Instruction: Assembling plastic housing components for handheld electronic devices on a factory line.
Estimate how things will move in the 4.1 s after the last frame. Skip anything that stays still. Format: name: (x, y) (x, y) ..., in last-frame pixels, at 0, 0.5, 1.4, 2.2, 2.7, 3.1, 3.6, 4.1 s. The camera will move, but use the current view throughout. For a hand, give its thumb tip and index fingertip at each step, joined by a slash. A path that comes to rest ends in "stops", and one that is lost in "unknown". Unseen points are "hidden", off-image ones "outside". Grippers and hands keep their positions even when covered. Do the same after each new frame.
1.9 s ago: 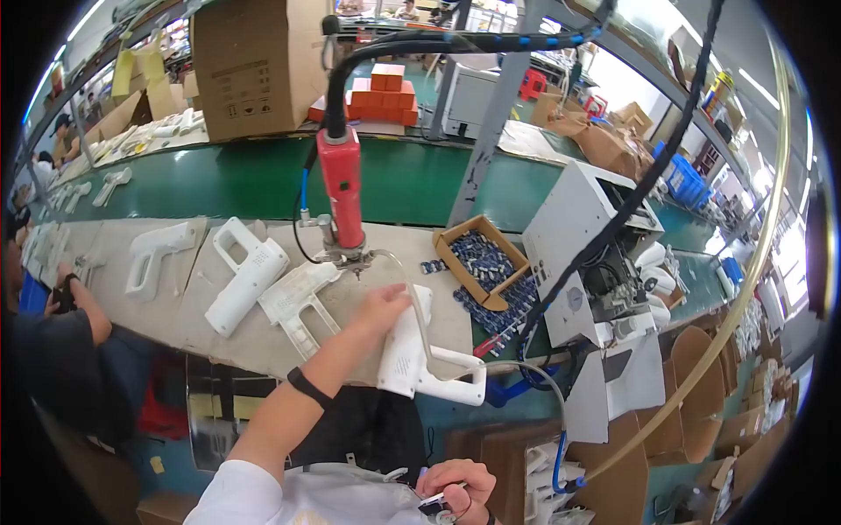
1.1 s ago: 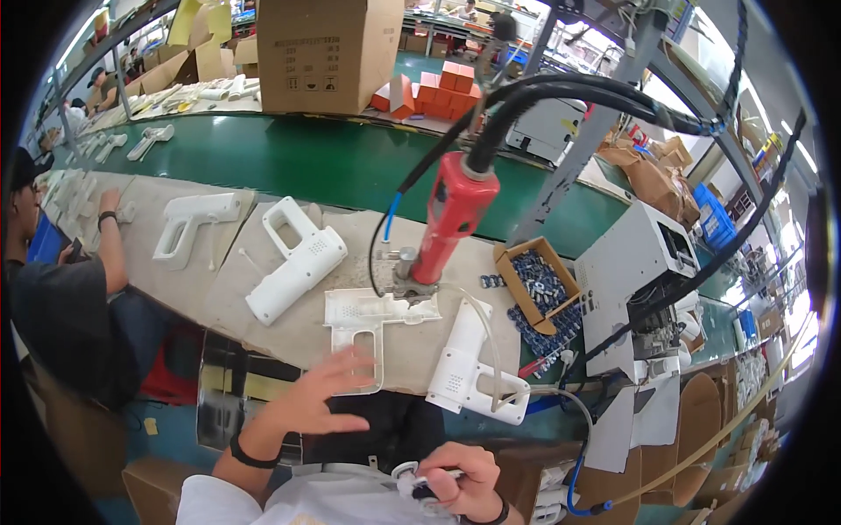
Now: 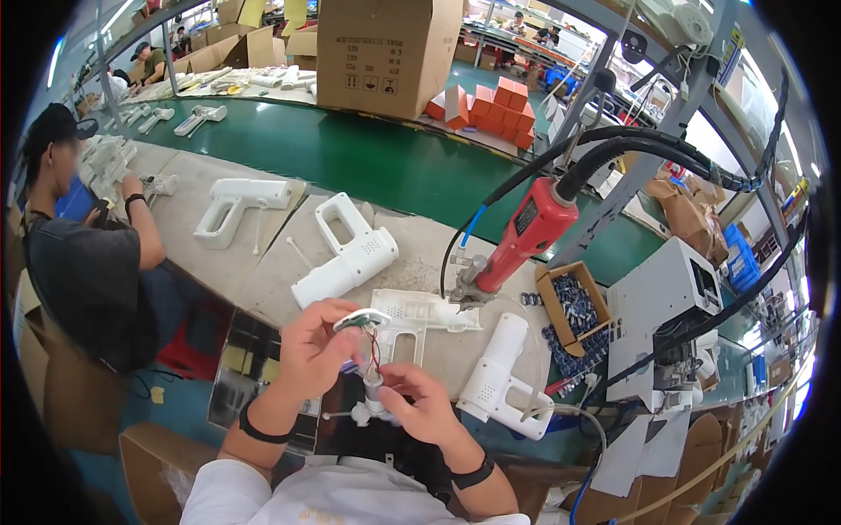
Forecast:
wired electronics assembly with round cap: (369, 364) (379, 360) (425, 381) (408, 328) (398, 311) (393, 306) (396, 298) (407, 296)
left hand: (353, 332)/(355, 324) (368, 350)/(364, 338) (373, 395)/(368, 381) (378, 345)/(386, 299) (378, 316)/(387, 288) (369, 315)/(379, 294) (366, 312)/(379, 287) (382, 299)/(395, 276)
right hand: (378, 394)/(380, 368) (362, 384)/(395, 363) (449, 390)/(452, 359) (441, 340)/(445, 312) (428, 312)/(425, 290) (420, 314)/(417, 295) (420, 309)/(421, 291) (431, 310)/(432, 297)

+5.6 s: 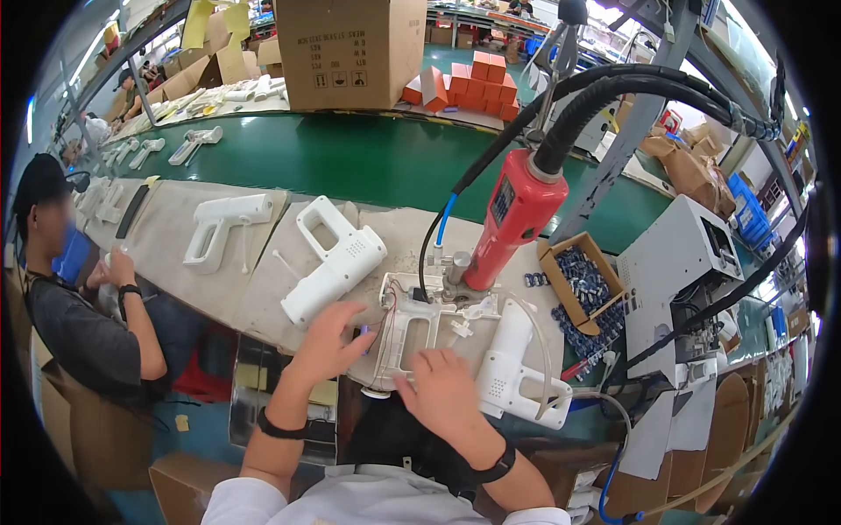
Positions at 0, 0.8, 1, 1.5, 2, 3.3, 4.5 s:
left hand: (369, 341)/(362, 308) (390, 346)/(392, 310) (394, 345)/(397, 312) (400, 357)/(407, 327) (394, 363)/(401, 329) (392, 348)/(391, 319) (398, 342)/(397, 321)
right hand: (398, 381)/(415, 362) (393, 400)/(397, 393) (418, 399)/(423, 391) (459, 382)/(465, 371) (464, 374)/(465, 368) (484, 353)/(487, 344) (475, 363)/(479, 353)

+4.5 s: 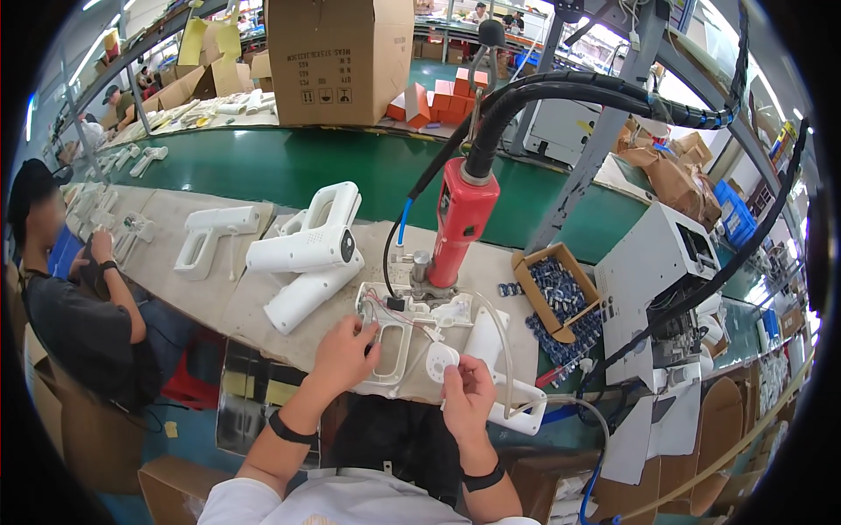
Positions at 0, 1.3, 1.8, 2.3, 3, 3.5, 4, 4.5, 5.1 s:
wired electronics assembly with round cap: (401, 316) (426, 328) (430, 330) (425, 337) (426, 330) (420, 321) (448, 313) (447, 308) (437, 317)
left hand: (376, 347)/(376, 327) (410, 311)/(420, 301) (406, 318)/(421, 296) (432, 333)/(434, 322) (432, 323)/(434, 311) (425, 294)/(427, 295) (436, 325)/(442, 317) (442, 329)/(434, 289) (432, 343)/(427, 307)
right hand: (449, 367)/(453, 358) (447, 384)/(451, 375) (447, 389)/(452, 378) (447, 387)/(452, 377) (437, 385)/(447, 368) (441, 379)/(448, 362) (489, 323)/(493, 305) (487, 309)/(491, 292) (476, 317)/(479, 299)

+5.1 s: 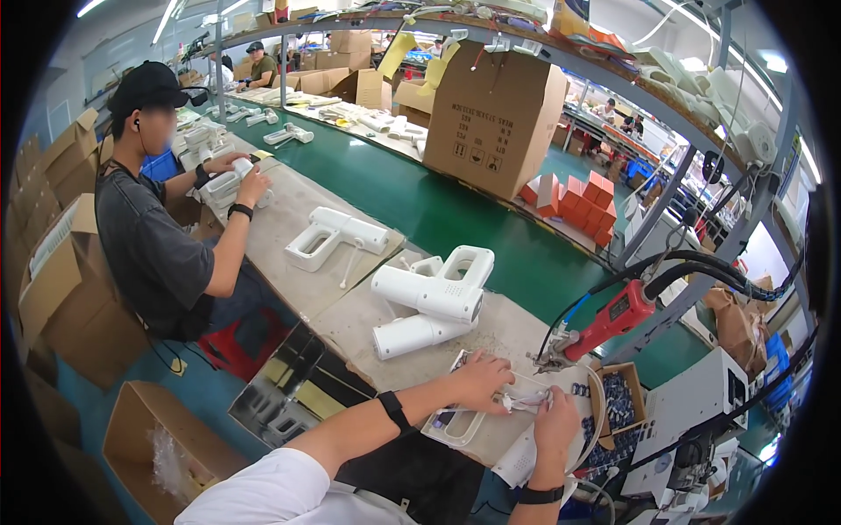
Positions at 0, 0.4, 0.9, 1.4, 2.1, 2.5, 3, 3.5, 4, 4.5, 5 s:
wired electronics assembly with round cap: (515, 392) (519, 392) (522, 395) (523, 392) (528, 390) (531, 385) (522, 387) (544, 386) (530, 389) stops
left hand: (503, 413)/(509, 382) (509, 411)/(516, 382) (518, 409)/(519, 395) (521, 396)/(520, 394) (524, 393)/(528, 390) (529, 387)/(529, 385) (523, 392)/(518, 390) (530, 393)/(527, 389) stops
right hand: (546, 404)/(555, 389) (544, 401)/(553, 390) (545, 406)/(553, 394) (545, 406)/(552, 392) (550, 403)/(557, 390) (551, 395)/(559, 380) (546, 394)/(551, 381) (555, 393)/(560, 380) (550, 397)/(555, 383) (551, 387)/(552, 379) (542, 403)/(543, 398)

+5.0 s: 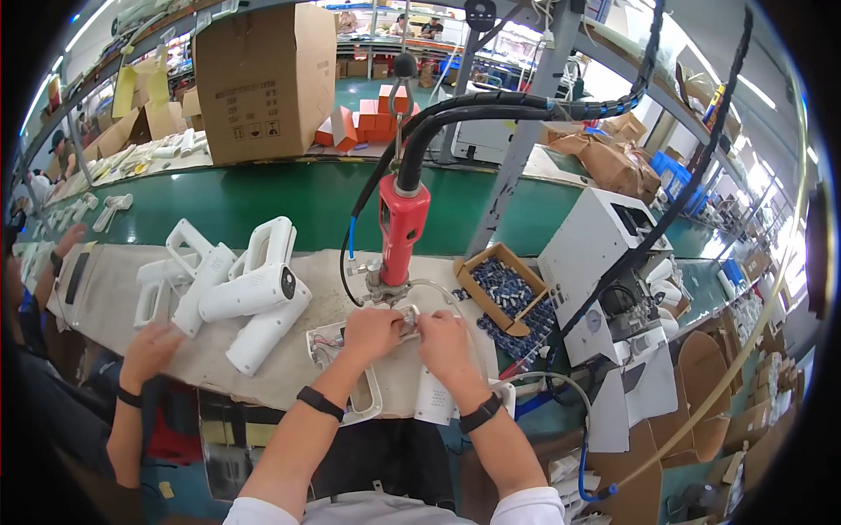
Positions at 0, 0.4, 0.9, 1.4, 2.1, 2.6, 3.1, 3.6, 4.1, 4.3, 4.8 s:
white housing cover with vent holes: (435, 391) (435, 391) (446, 373) (499, 302) (488, 302) stops
wired electronics assembly with round cap: (402, 323) (393, 326) (389, 326) (377, 334) (382, 339) (390, 339) (407, 336) (403, 338) (408, 337) (407, 338) (395, 337)
left hand: (401, 323)/(399, 325) (400, 325)/(398, 322) (397, 350)/(387, 330) (361, 369)/(350, 321) (371, 349)/(367, 324) (385, 351)/(370, 324) (409, 353)/(404, 327) (399, 346)/(390, 330) (405, 351)/(397, 331) (397, 347)/(383, 334) (402, 336)/(372, 338)
right hand: (423, 330)/(420, 325) (441, 388)/(457, 353) (465, 421)/(461, 392) (483, 353)/(494, 331) (397, 352)/(403, 334) (425, 348)/(421, 334) (434, 344)/(429, 329) (425, 345)/(421, 330) (428, 347)/(422, 333) (426, 347)/(421, 332) (416, 346)/(410, 334)

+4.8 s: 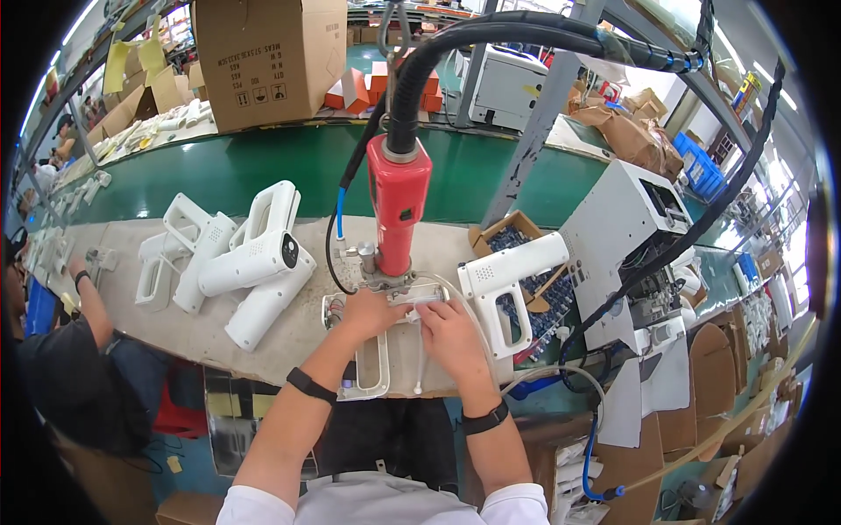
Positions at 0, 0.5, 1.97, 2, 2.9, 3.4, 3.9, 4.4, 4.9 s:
white housing cover with vent holes: (507, 276) (507, 276) (424, 369) (416, 375) (351, 386) (385, 359) (383, 323) (382, 318) (384, 316)
wired electronics assembly with round cap: (405, 310) (402, 311) (379, 310) (379, 310) (379, 310) (379, 310) hidden hidden hidden
left hand: (412, 309)/(381, 310) (404, 311)/(395, 310) (395, 409)/(396, 378) (381, 406)/(382, 378) (317, 390)/(328, 366) (322, 339)/(315, 307) (331, 299)/(339, 285) (335, 303)/(337, 289) (338, 300)/(337, 289)
right hand: (427, 321)/(420, 307) (427, 333)/(416, 307) (393, 446)/(422, 427) (395, 455)/(425, 436) (415, 415)/(431, 375) (437, 390)/(452, 350) (432, 341)/(440, 304) (433, 320)/(443, 282) (461, 294)/(457, 281)

